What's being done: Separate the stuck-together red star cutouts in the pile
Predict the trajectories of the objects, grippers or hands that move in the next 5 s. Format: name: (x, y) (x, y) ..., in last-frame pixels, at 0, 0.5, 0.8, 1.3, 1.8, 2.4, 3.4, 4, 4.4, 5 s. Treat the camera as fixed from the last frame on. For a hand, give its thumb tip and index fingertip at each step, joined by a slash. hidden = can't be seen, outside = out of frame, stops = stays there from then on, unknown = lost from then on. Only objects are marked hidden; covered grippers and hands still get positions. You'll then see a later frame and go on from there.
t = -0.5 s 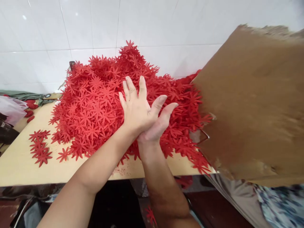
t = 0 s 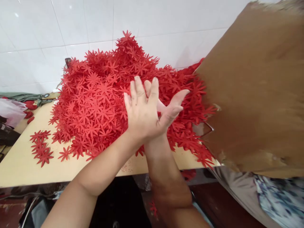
stack of red star cutouts: (159, 114) (156, 107) (143, 107) (143, 100) (125, 103) (115, 95) (122, 104) (118, 107) (118, 106) (116, 94)
left hand: (190, 111)/(161, 82) (184, 100)/(156, 73) (146, 73)/(132, 60) (148, 109)/(147, 99) (121, 98)/(126, 99) (109, 96)/(114, 94) (122, 106)/(119, 109) (116, 106)/(115, 108) (115, 105)/(113, 108) (114, 93)/(112, 98)
right hand: (177, 96)/(144, 84) (194, 91)/(146, 83) (140, 108)/(137, 94) (152, 95)/(141, 98) (155, 105)/(148, 103) (142, 136)/(148, 132) (126, 100)/(129, 101) (147, 129)/(154, 121) (151, 129)/(155, 121) (160, 104)/(152, 107)

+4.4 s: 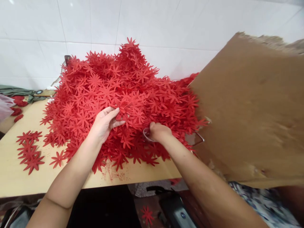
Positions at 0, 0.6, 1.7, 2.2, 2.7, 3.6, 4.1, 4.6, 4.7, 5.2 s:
stack of red star cutouts: (122, 110) (122, 97) (124, 92) (124, 92) (131, 90) (144, 87) (146, 88) (139, 85) (138, 84) (135, 81)
left hand: (120, 109)/(117, 111) (120, 96)/(117, 101) (129, 92)/(121, 101) (118, 95)/(120, 93) (120, 95)/(115, 104) (121, 73)/(114, 79) (146, 86)/(140, 84) (139, 88)/(141, 83) (136, 86)/(139, 82) (131, 84)/(133, 78)
right hand: (149, 134)/(152, 127) (163, 111)/(155, 113) (125, 93)/(127, 96) (128, 90)/(133, 89) unknown

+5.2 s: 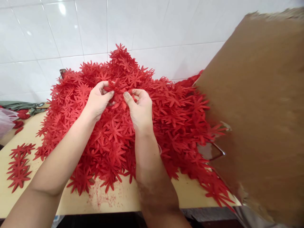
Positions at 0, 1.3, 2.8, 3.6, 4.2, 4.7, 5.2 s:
stack of red star cutouts: (115, 89) (115, 88) (103, 90) (123, 90) (125, 95) (128, 94) (128, 95)
left hand: (113, 93)/(113, 86) (111, 93)/(110, 87) (104, 94)/(102, 88) (121, 95)/(118, 97) (126, 95)/(114, 103) (124, 94)/(117, 100) (127, 92)/(119, 102)
right hand: (123, 91)/(130, 93) (123, 92)/(123, 101) (129, 92)/(134, 103) (127, 94)/(132, 94) (130, 93)/(128, 96) (144, 87)/(146, 101) (128, 95)/(130, 96)

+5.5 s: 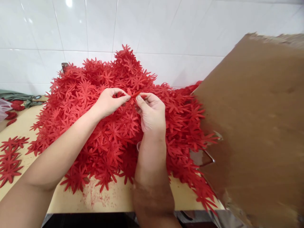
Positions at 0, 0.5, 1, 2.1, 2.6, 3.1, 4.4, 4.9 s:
stack of red star cutouts: (133, 95) (135, 93) (143, 100) (142, 96) (149, 100) (127, 98) (132, 93) (134, 93)
left hand: (132, 97)/(129, 101) (129, 91)/(129, 94) (123, 83)/(121, 92) (142, 97)/(137, 95) (130, 89)/(124, 91) unknown
right hand: (135, 96)/(138, 96) (140, 93)/(141, 94) (146, 91)/(147, 97) (140, 93)/(144, 100) (140, 96)/(149, 94) (117, 101)/(121, 97) (133, 92)/(134, 103) (128, 97)/(130, 95)

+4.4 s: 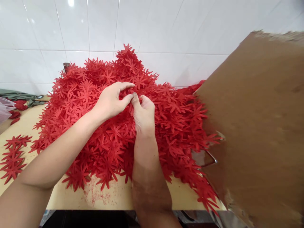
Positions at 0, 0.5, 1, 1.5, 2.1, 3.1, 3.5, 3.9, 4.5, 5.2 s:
stack of red star cutouts: (133, 92) (135, 92) (129, 94) (132, 94) (131, 93) (133, 97) (145, 98) (138, 96) (136, 98) (145, 96)
left hand: (131, 96)/(135, 89) (136, 95)/(134, 93) (123, 92)/(122, 90) (131, 93)/(127, 98) (130, 95)/(123, 102) (132, 103)/(126, 102) (126, 97)/(123, 98) (132, 94)/(120, 100) (134, 100)/(128, 107) (133, 91)/(128, 97)
right hand: (134, 92)/(135, 103) (129, 97)/(131, 95) (134, 95)/(138, 96) (129, 97)/(130, 95) (130, 96)/(134, 95) (134, 95)/(135, 97) (146, 92)/(149, 97) (152, 85)/(143, 93) (139, 95)/(143, 95) (147, 93)/(153, 97)

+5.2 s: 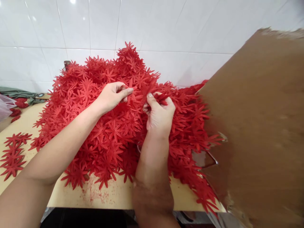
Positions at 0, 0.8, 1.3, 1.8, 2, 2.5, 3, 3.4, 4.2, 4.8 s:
stack of red star cutouts: (146, 95) (141, 95) (143, 94) (139, 91) (139, 91) (150, 91) (149, 92) (145, 92) (141, 94) (149, 96)
left hand: (134, 90)/(128, 96) (134, 96)/(129, 100) (138, 90)/(130, 97) (131, 94)/(132, 89) (132, 94)/(133, 90) (136, 84)/(129, 90) (142, 89)/(139, 95) (139, 92)/(139, 95) (134, 93)/(132, 97) (146, 92)/(138, 98)
right hand: (147, 92)/(153, 96) (141, 92)/(143, 95) (143, 93)/(147, 94) (140, 94)/(147, 92) (138, 95)/(144, 93) (152, 90)/(156, 96) (150, 89)/(145, 98) (142, 93)/(141, 98) (139, 95)/(140, 94) (142, 92)/(141, 102)

